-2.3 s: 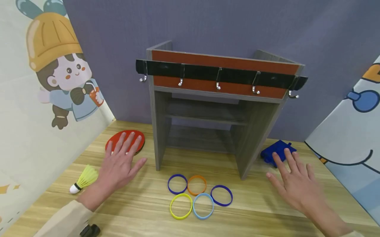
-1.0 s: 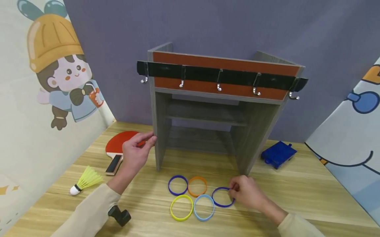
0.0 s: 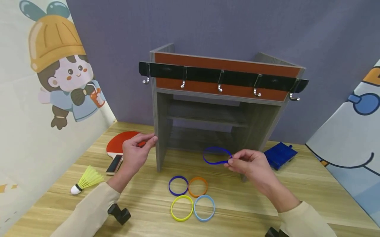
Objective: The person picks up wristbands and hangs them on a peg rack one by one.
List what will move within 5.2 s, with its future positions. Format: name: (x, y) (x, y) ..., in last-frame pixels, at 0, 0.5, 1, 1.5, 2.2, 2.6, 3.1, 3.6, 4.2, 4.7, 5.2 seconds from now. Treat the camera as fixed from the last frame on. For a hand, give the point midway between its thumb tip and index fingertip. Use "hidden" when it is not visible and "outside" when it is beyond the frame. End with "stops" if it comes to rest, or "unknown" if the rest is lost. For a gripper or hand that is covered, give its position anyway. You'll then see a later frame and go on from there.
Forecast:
dark blue wristband: (217, 156) (200, 132) (175, 112) (155, 94) (157, 92) (156, 95) (149, 96) stops
right hand: (233, 163) (216, 141) (192, 120) (172, 104) (170, 102) (167, 106) (171, 113) (188, 142) (211, 177) (215, 197) (211, 202)

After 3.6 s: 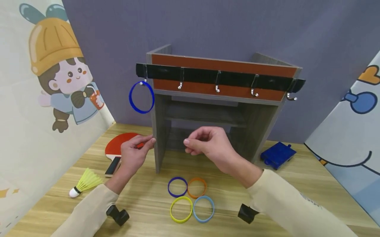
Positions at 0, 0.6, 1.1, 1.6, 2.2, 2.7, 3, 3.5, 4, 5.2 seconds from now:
light blue wristband: (204, 209) (204, 209) (204, 209) (204, 209) (205, 210) (208, 210) (211, 212) (211, 212) (215, 212) (225, 182)
right hand: (187, 143) (210, 177) (214, 197) (211, 202) (212, 204) (216, 204) (221, 205) (224, 208) (227, 206) (239, 178)

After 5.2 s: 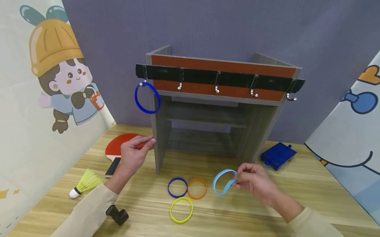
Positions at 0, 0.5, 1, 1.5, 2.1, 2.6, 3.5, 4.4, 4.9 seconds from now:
light blue wristband: (225, 182) (223, 158) (215, 141) (198, 121) (185, 100) (183, 95) (181, 100) stops
right hand: (240, 179) (239, 159) (232, 146) (216, 125) (202, 103) (199, 100) (199, 112) (212, 149) (211, 172)

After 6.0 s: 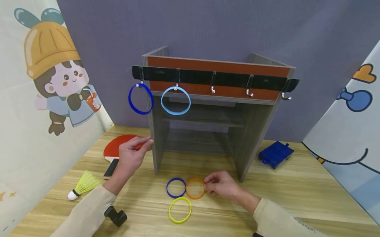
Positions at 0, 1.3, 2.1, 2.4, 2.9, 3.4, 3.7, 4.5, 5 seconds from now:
orange wristband: (195, 189) (195, 189) (195, 189) (197, 188) (198, 188) (199, 189) (199, 188) (203, 166) (205, 151)
right hand: (206, 187) (203, 186) (206, 186) (207, 187) (209, 187) (210, 189) (211, 188) (217, 171) (219, 159)

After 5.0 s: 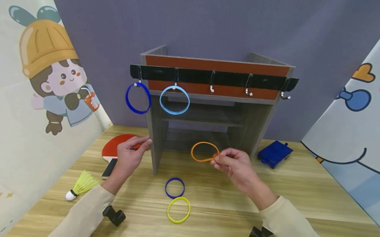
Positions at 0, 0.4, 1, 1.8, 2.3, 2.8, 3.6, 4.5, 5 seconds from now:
orange wristband: (205, 151) (210, 133) (216, 111) (216, 99) (215, 103) (211, 103) stops
right hand: (219, 159) (225, 144) (230, 122) (229, 111) (225, 115) (223, 120) (201, 168) (190, 200) (191, 203)

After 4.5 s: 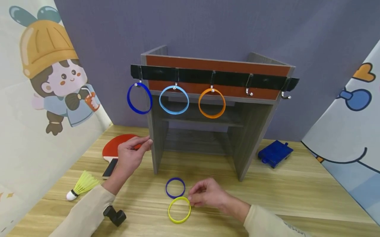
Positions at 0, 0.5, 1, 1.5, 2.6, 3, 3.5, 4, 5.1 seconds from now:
yellow wristband: (179, 209) (179, 209) (179, 209) (179, 209) (182, 209) (189, 208) (204, 195) (213, 162) (244, 107)
right hand: (190, 200) (191, 203) (191, 203) (190, 203) (192, 203) (201, 203) (218, 190) (230, 164) (259, 120)

